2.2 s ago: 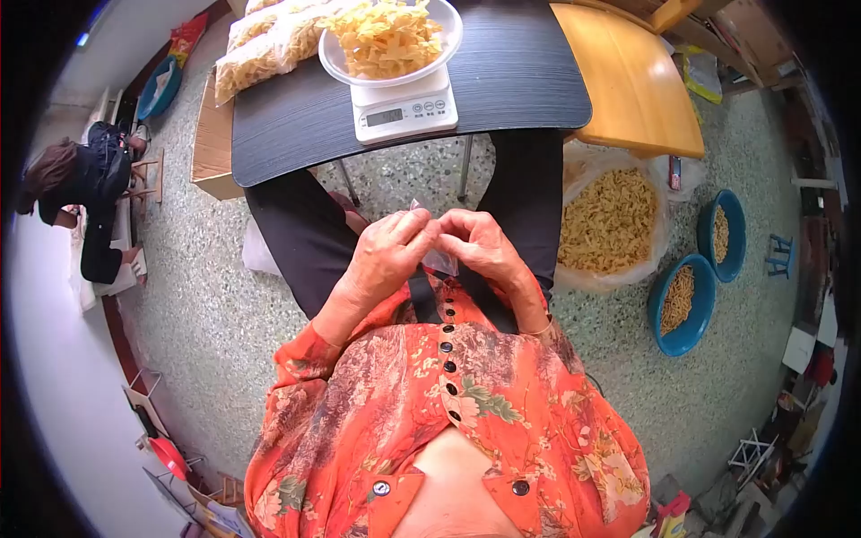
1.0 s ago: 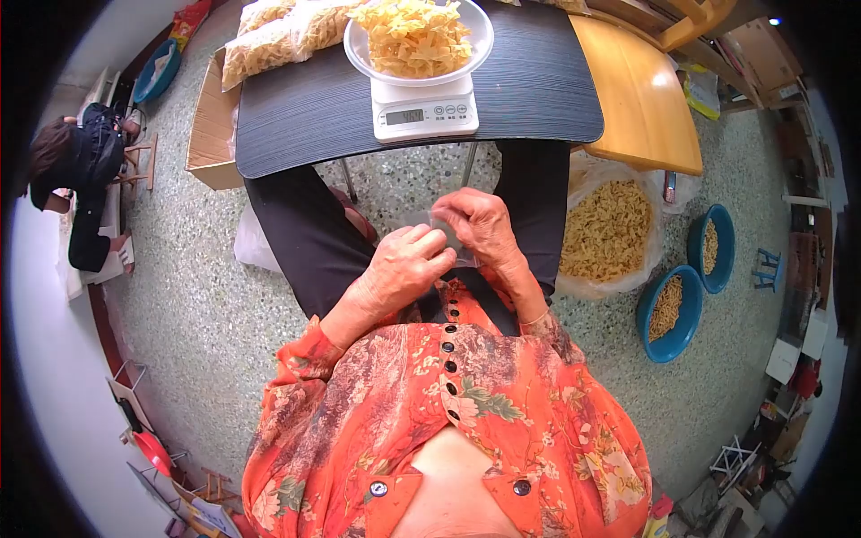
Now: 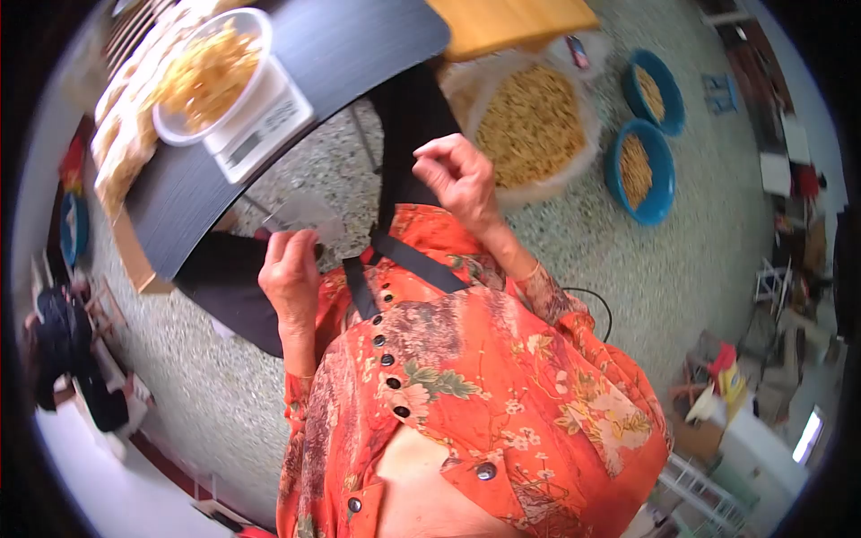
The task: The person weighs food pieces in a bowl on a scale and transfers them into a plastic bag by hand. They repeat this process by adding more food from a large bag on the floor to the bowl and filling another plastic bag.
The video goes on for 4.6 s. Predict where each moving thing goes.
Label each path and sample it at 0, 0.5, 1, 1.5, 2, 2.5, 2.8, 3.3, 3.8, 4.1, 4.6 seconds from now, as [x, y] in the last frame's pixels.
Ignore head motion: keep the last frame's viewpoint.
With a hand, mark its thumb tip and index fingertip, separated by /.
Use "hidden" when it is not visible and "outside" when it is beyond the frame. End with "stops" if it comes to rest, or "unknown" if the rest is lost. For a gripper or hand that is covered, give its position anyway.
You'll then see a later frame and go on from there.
small clear plastic bag: [307, 221] [329, 209] [319, 220] [310, 226] [295, 218] [315, 229] [316, 222] [301, 214] [306, 224] [315, 226] [308, 222]
small pinch of yellow food pieces: hidden hidden hidden [528, 150] [494, 94] [200, 36] hidden hidden hidden hidden hidden
left hand: [309, 241]/[310, 234] [323, 219]/[322, 216] [311, 231]/[308, 227] [303, 234]/[301, 231] [305, 238]/[303, 236] [314, 236]/[310, 235] [317, 232]/[312, 231] [319, 246]/[318, 236] [312, 243]/[308, 242] [309, 253]/[305, 253] [303, 250]/[302, 232]
right hand: [417, 169]/[423, 156] [533, 160]/[532, 159] [510, 157]/[513, 151] [524, 143]/[525, 144] [517, 98]/[516, 94] [212, 36]/[217, 25] [215, 74]/[222, 47] [320, 218]/[320, 217] [329, 235]/[327, 232] [343, 215]/[338, 216] [330, 218]/[328, 217]

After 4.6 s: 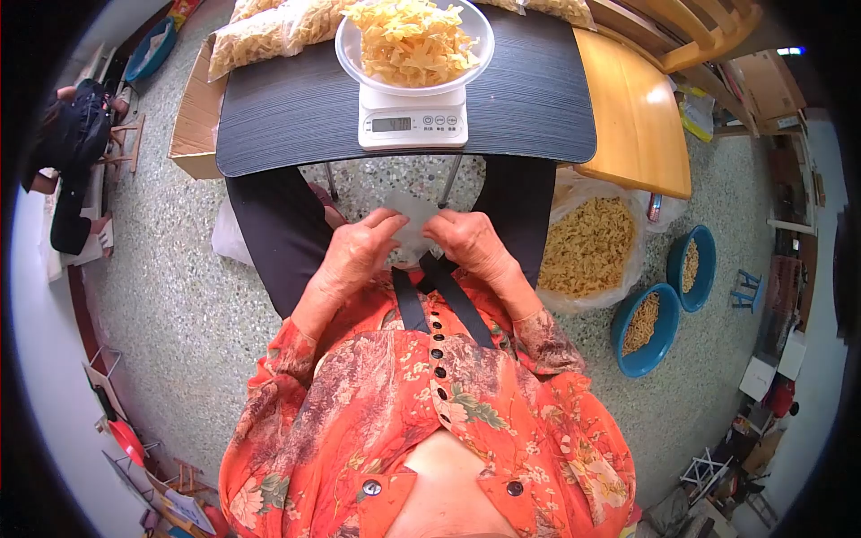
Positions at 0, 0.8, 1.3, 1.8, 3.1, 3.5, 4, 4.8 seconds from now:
small clear plastic bag: [412, 223] [405, 222] [412, 215] [409, 218] [401, 221] [403, 214] [405, 211] [394, 215]
bunch of yellow food pieces: hidden hidden hidden hidden [554, 81] [466, 29] hidden hidden
left hand: [392, 243]/[403, 228] [389, 241]/[402, 236] [394, 233]/[402, 230] [393, 238]/[401, 233] [389, 246]/[394, 245] [391, 243]/[397, 241] [391, 239]/[397, 235] [387, 241]/[389, 241]
right hand: [430, 232]/[430, 230] [501, 225]/[510, 217] [565, 274]/[565, 272] [556, 271]/[559, 264] [557, 95]/[557, 78] [478, 32]/[489, 37] [566, 193]/[575, 190] [543, 263]/[547, 262]

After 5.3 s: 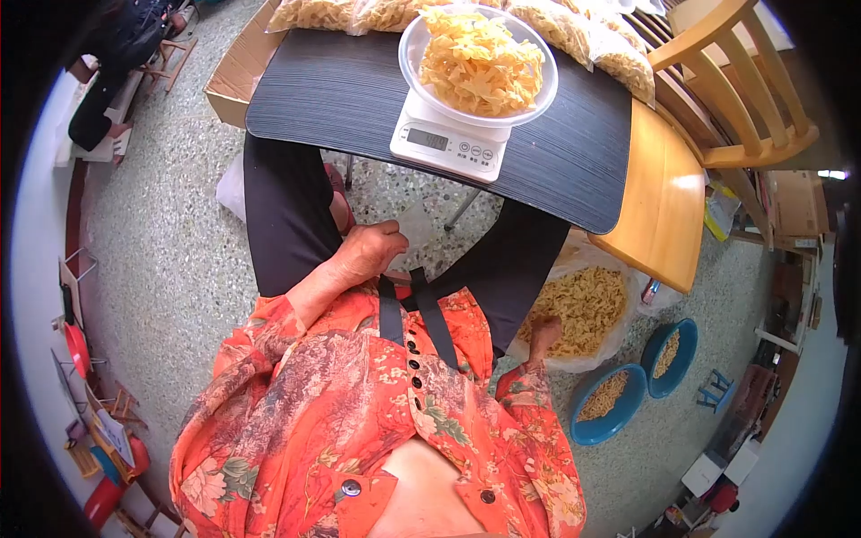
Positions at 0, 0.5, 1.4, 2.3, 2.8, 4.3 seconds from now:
small clear plastic bag: [413, 226] [412, 226] [416, 241] [418, 244] [411, 242] [409, 229]
bunch of yellow food pieces: hidden hidden [579, 324] [565, 327] hidden [590, 100]
right hand: [539, 315]/[542, 320] [537, 314]/[541, 318] [582, 327]/[585, 327] [562, 319]/[559, 321] [543, 298]/[556, 297] [604, 108]/[608, 86]

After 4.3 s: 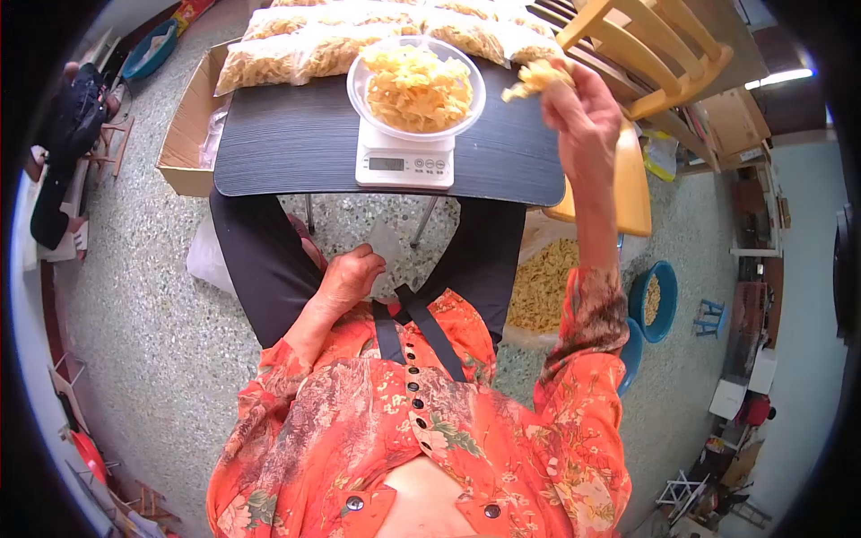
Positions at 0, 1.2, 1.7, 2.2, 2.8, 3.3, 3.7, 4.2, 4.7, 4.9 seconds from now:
small clear plastic bag: [385, 245] [389, 240] [391, 242] [394, 247] [403, 248] [396, 253] stops
bunch of yellow food pieces: [537, 78] [451, 32] [454, 33] hidden hidden hidden hidden hidden hidden hidden
curled yellow food piece: hidden hidden hidden hidden hidden hidden hidden [469, 50] [489, 16] [516, 28]
right hand: [551, 81]/[550, 63] [449, 24]/[453, 22] [464, 20]/[463, 18] [489, 4]/[484, 1] [432, 234]/[434, 225] [403, 257]/[404, 253] [504, 94]/[514, 92] [479, 52]/[486, 51] [498, 31]/[506, 30] [530, 41]/[533, 45]

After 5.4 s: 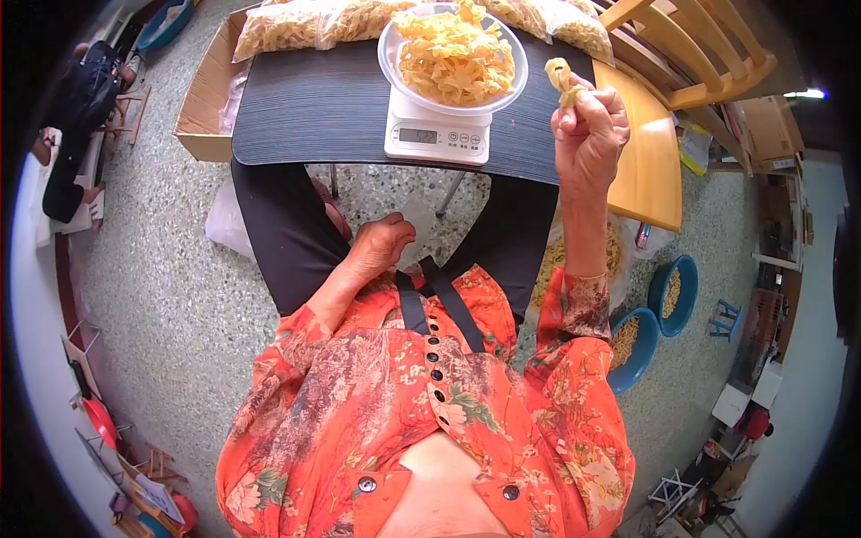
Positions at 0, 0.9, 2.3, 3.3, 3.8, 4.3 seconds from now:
curled yellow food piece: [561, 81] [562, 113] hidden [574, 73] [561, 101] hidden
broad yellow food piece: hidden hidden [475, 7] [552, 21] [543, 46] [538, 42]
right hand: [581, 93]/[590, 103] [577, 104]/[573, 109] outside [586, 29]/[570, 26] [583, 60]/[554, 50] [575, 50]/[558, 40]

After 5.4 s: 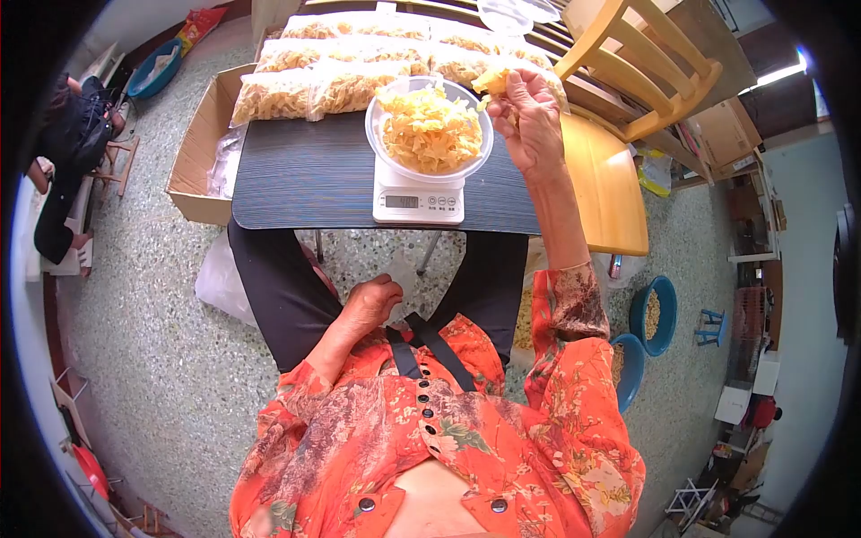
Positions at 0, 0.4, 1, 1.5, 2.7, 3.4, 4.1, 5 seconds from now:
small clear plastic bag: [402, 277] [402, 276] [401, 275] [404, 275] [402, 280] [395, 296] [388, 286] [373, 263]
curled yellow food piece: hidden hidden hidden [488, 174] [437, 304] hidden hidden hidden
broad yellow food piece: [491, 81] [482, 74] [455, 93] hidden hidden hidden hidden hidden
left hand: [398, 299]/[399, 295] [397, 298]/[398, 295] [399, 299]/[399, 297] [396, 297]/[398, 295] [391, 298]/[395, 295] [380, 299]/[383, 297] [370, 303]/[378, 303] [363, 303]/[369, 291]
right hand: [511, 71]/[508, 73] [502, 66]/[497, 70] [462, 80]/[472, 75] [486, 178]/[503, 169] [431, 273]/[423, 275] [505, 284]/[496, 283] [543, 285]/[544, 280] [408, 296]/[402, 273]

